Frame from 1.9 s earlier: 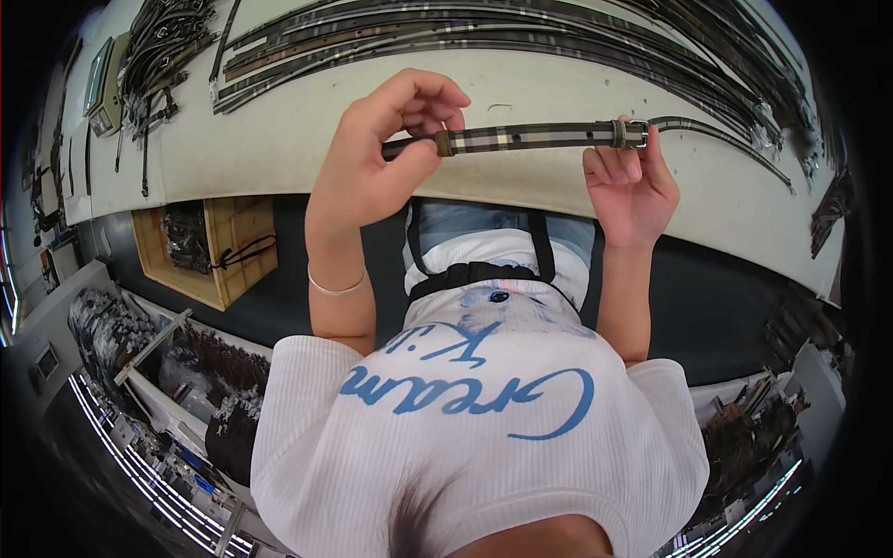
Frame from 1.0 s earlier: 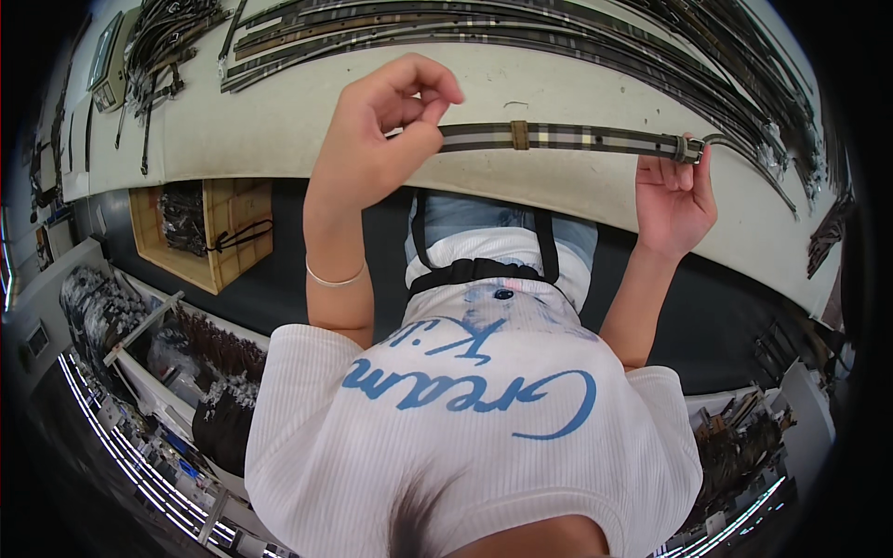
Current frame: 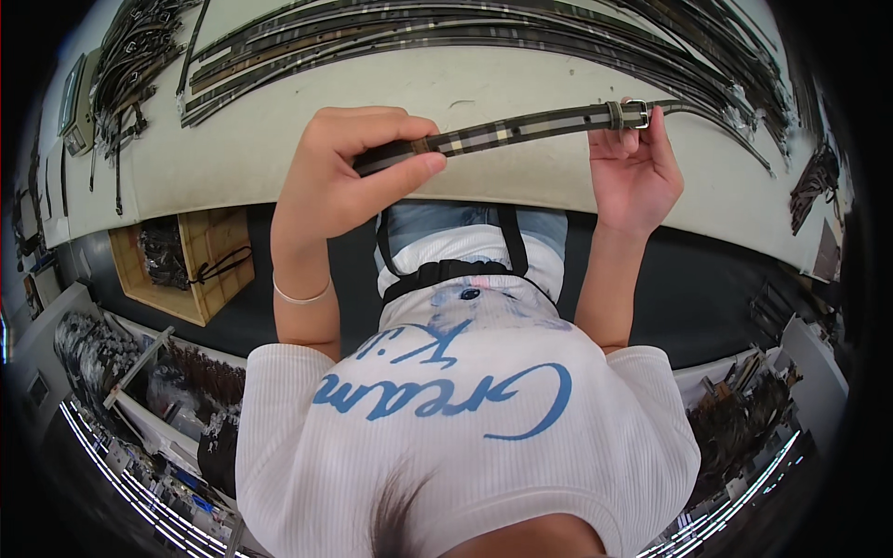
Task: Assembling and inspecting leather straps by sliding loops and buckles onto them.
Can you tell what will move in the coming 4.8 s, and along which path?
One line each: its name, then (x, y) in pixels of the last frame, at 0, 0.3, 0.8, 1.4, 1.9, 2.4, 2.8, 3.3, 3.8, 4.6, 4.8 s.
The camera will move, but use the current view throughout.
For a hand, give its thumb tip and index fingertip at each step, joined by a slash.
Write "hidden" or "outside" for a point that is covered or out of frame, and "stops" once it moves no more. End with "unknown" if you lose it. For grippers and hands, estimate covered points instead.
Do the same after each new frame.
plaid leather strap with buckle and loops: (593, 117) (594, 114) (594, 118) (571, 116) (568, 96) (534, 27) outside outside outside hidden hidden
left hand: (431, 164)/(430, 145) (425, 154)/(429, 140) (490, 132)/(469, 130) (519, 128)/(492, 122) (386, 133)/(380, 110) (343, 23)/outside outside outside outside (388, 45)/(381, 26) (386, 37)/(374, 21)
right hand: (661, 115)/(643, 119) (662, 115)/(646, 122) (660, 119)/(637, 113) (636, 122)/(602, 128) (656, 107)/(638, 90) (748, 126)/(745, 117) unknown

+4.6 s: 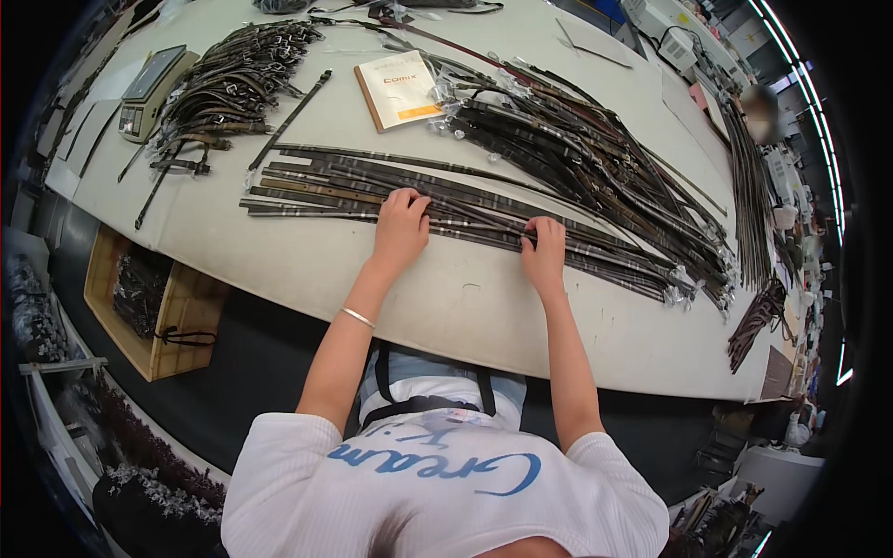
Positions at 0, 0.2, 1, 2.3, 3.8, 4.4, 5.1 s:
long plaid leather strap without buckle: hidden (471, 206) (510, 240) (535, 235) (534, 278) (530, 301) (531, 254)
left hand: (427, 218)/(428, 201) (431, 212)/(427, 196) (404, 199)/(411, 209) (348, 184)/(366, 190) (336, 181)/(354, 183) (341, 192)/(357, 197) (284, 179)/(305, 177)
right hand: (526, 238)/(529, 225) (532, 235)/(534, 223) (563, 276)/(575, 269) (661, 273)/(668, 283) (684, 286)/(678, 288) (685, 295)/(679, 292) (700, 313)/(697, 310)

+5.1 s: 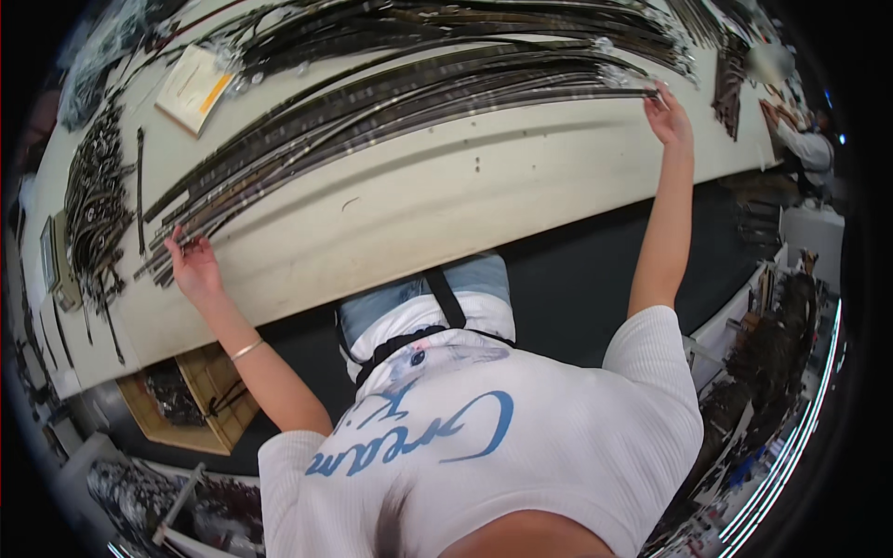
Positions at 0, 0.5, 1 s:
long plaid leather strap without buckle: (398, 130) (364, 178) (337, 207)
left hand: (164, 245)/(177, 227) (195, 247)/(212, 235) (274, 217)/(296, 213)
right hand: (660, 84)/(655, 82) (646, 112)/(660, 117) (322, 238)/(290, 207)

